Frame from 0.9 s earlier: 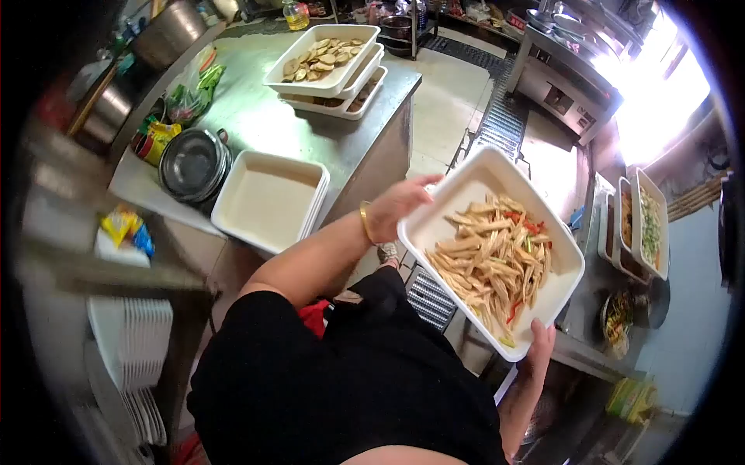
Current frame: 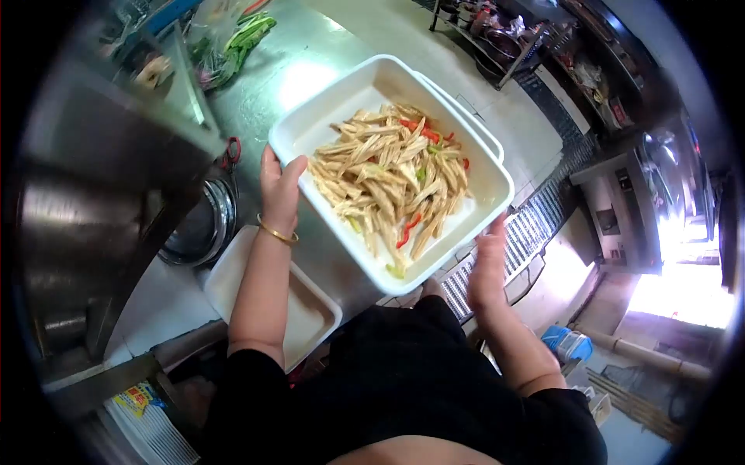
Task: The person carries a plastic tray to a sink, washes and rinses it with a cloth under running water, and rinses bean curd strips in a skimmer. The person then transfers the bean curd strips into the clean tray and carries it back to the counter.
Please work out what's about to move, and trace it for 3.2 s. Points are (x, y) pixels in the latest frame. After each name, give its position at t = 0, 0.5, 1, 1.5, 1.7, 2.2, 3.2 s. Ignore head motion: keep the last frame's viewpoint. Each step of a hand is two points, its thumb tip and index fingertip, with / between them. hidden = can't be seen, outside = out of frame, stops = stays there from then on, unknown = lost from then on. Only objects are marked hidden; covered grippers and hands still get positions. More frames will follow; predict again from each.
white tray of bean curd strips: (391, 174) (379, 172) (358, 109) (269, 76) (270, 86) (307, 84) (433, 151)
white tray of round vegetable slices: (466, 117) (466, 117) (426, 56) (328, 49) (320, 60) (376, 48) (376, 48)
left hand: (301, 155)/(286, 130) (298, 225)/(321, 193) (254, 151)/(301, 128) unknown
right hand: (485, 222)/(494, 200) (469, 98)/(442, 107) (420, 52)/(403, 51) (312, 34)/(314, 40) (308, 49)/(312, 54) (341, 25)/(337, 37) (460, 210)/(480, 181)

